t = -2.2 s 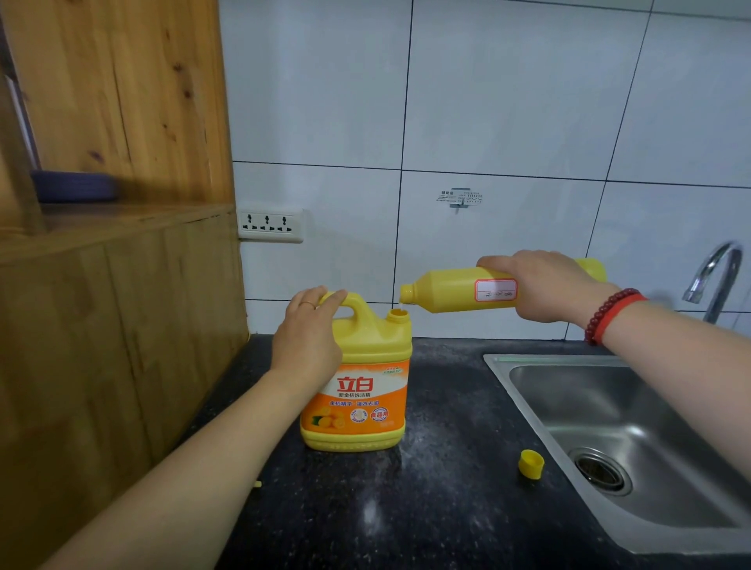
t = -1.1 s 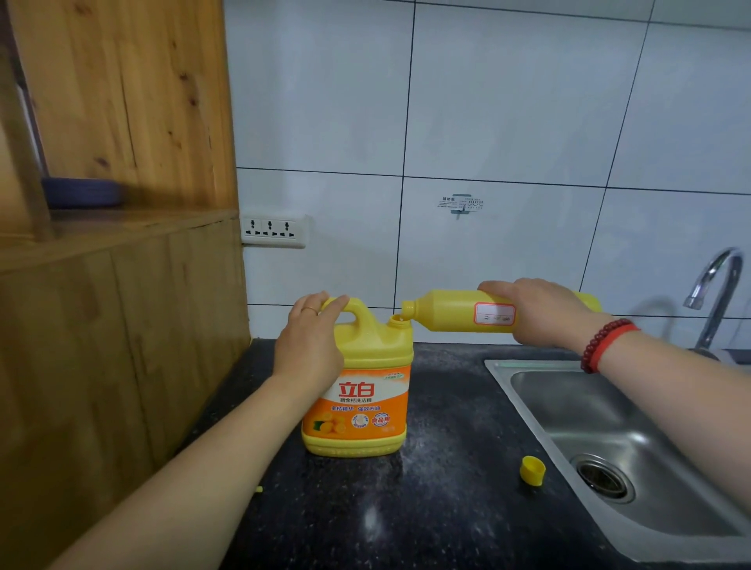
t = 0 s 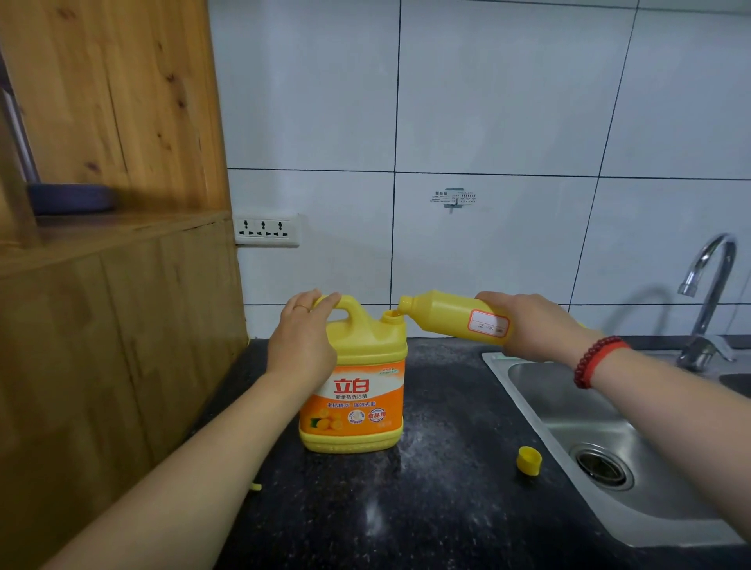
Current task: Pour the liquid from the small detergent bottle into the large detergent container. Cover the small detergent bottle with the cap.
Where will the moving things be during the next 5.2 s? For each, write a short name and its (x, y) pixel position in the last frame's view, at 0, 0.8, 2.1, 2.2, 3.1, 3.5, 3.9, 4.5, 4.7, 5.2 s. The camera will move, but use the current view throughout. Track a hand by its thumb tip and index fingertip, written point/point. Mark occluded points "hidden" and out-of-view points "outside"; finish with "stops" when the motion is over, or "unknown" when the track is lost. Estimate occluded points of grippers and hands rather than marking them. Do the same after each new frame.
small yellow detergent bottle: (487, 322) (484, 331) (482, 371) (481, 375) stops
small yellow bottle cap: (529, 461) (529, 461) (529, 461) (529, 461) (529, 461) (532, 458) (560, 368) (523, 294) (518, 284) (499, 293)
left hand: (316, 343)/(332, 285) (315, 342)/(331, 284) (451, 399)/(438, 347) (454, 406)/(440, 356) (449, 413)/(439, 363) (458, 415)/(444, 364) (492, 376)/(456, 333) (508, 350)/(482, 316) (509, 349)/(485, 324) (509, 350)/(486, 324)
right hand: (497, 333)/(471, 302) (500, 353)/(472, 312) (457, 400)/(476, 367) (454, 402)/(474, 371) (537, 437)/(519, 395) (524, 478)/(522, 447) (544, 384)/(548, 368) (512, 304)/(512, 278) (507, 294)/(505, 275) (490, 299)/(483, 284)

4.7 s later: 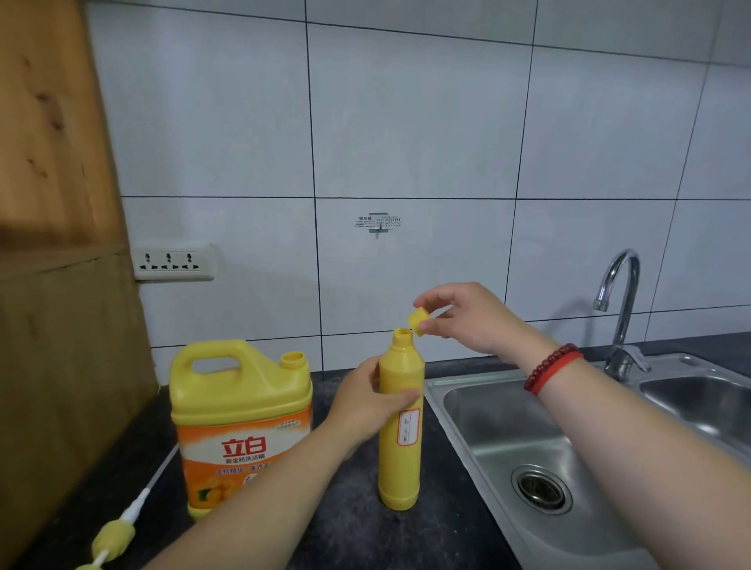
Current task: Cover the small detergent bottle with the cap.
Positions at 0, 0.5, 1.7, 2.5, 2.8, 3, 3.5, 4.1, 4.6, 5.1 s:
small yellow bottle cap: (419, 319) (401, 329) (401, 331) stops
right hand: (414, 327)/(410, 308) (397, 334)/(389, 317) (420, 299)/(395, 317) (406, 328)/(398, 306) (401, 332)/(392, 312) (402, 330)/(392, 309) (402, 335)/(392, 308) (402, 337)/(389, 307) (398, 337)/(391, 310) (394, 339)/(387, 322)

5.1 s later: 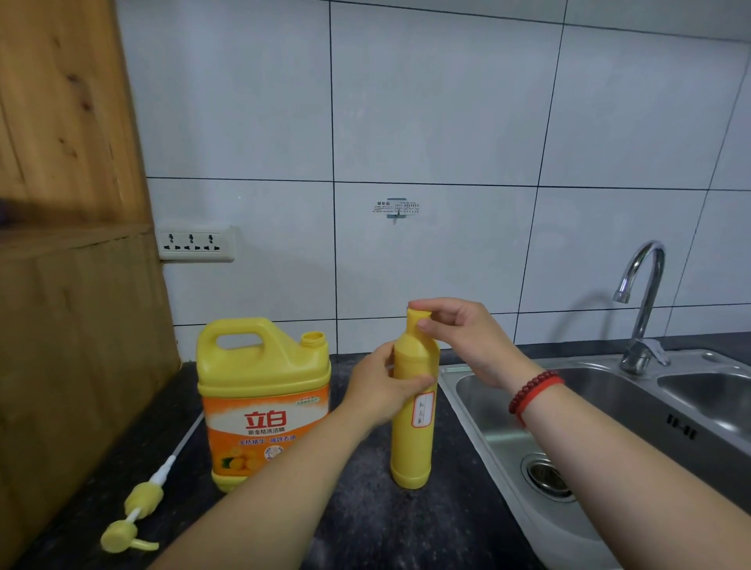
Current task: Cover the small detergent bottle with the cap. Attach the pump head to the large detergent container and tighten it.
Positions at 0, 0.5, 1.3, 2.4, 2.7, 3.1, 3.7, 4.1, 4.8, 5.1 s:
yellow pump head with white tube: (143, 498) (143, 498) (143, 498) (143, 498) (143, 498) (143, 498) (143, 498) (143, 497) (143, 484) (112, 436)
left hand: (435, 377)/(413, 346) (438, 374)/(416, 346) (440, 374)/(415, 348) (441, 379)/(418, 347) (444, 375)/(417, 336) (409, 376)/(370, 322) (148, 492)/(134, 463) (166, 492)/(120, 470) (158, 484)/(119, 454) (119, 420)/(81, 396)
right hand: (413, 321)/(406, 305) (409, 320)/(407, 304) (406, 317)/(409, 305) (439, 299)/(440, 284) (468, 327)/(469, 317) (491, 337)/(494, 325) (365, 452)/(365, 436) (327, 485)/(324, 473) (333, 490)/(333, 476) (322, 489)/(315, 482)

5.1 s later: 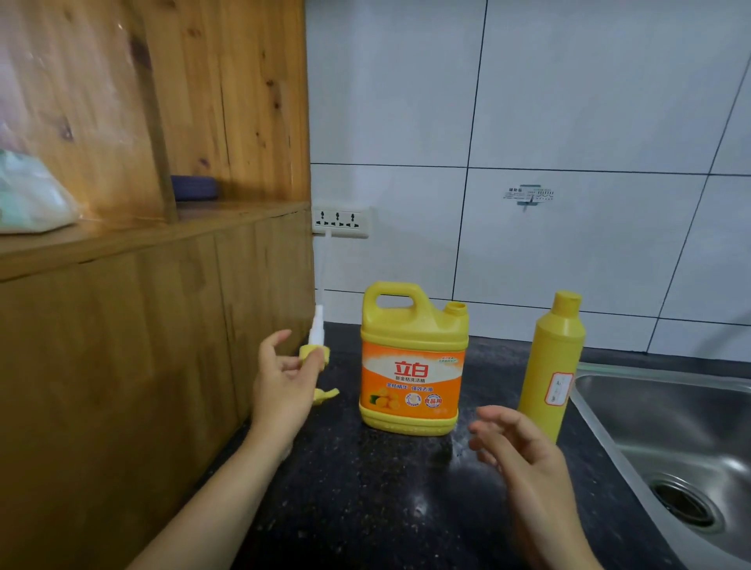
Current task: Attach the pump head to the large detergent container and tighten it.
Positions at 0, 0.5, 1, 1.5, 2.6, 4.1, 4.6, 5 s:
yellow pump head with white tube: (313, 355) (464, 331) (545, 331) (641, 223) (538, 154) (460, 271) (461, 289) (458, 299)
left hand: (319, 344)/(293, 324) (470, 333)/(467, 310) (544, 333)/(525, 310) (476, 342)/(454, 295) (392, 307)/(398, 266) (389, 309)/(396, 266) stops
right hand: (472, 428)/(471, 419) (458, 397)/(490, 330) (513, 354)/(567, 305) (616, 230)/(643, 228) (525, 151)/(540, 137) (449, 269)/(459, 258) (450, 288)/(458, 275) (449, 298)/(457, 286)

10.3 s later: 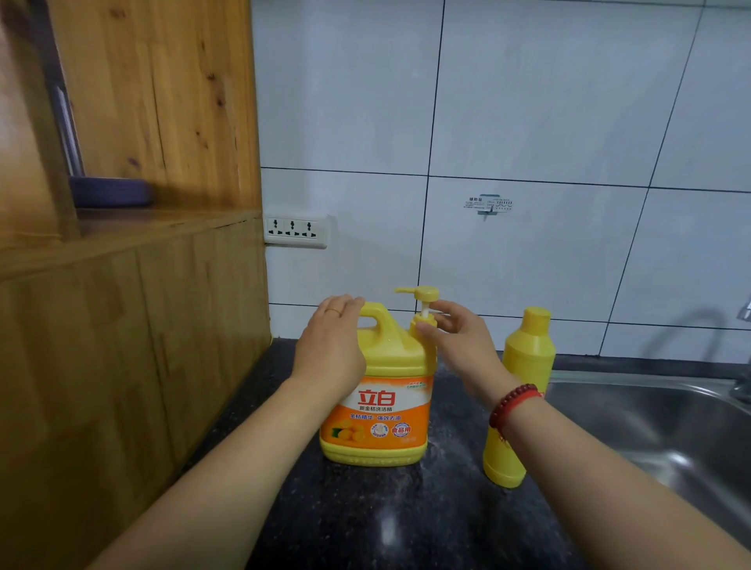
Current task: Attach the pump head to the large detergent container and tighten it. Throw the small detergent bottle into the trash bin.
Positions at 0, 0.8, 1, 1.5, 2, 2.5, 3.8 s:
small yellow detergent bottle: (518, 402) (518, 402) (518, 402) (518, 402) (518, 402) (521, 403) outside
small yellow bottle cap: (536, 320) (536, 320) (536, 320) (536, 320) (536, 320) (537, 319) outside
left hand: (351, 342)/(357, 284) (352, 342)/(358, 285) (352, 342)/(358, 285) (353, 341)/(357, 286) (347, 332)/(361, 281) (424, 435)/(442, 391) outside
right hand: (414, 321)/(424, 302) (413, 322)/(419, 308) (409, 321)/(420, 309) (411, 317)/(425, 303) (431, 309)/(449, 281) (508, 324)/(536, 317) outside

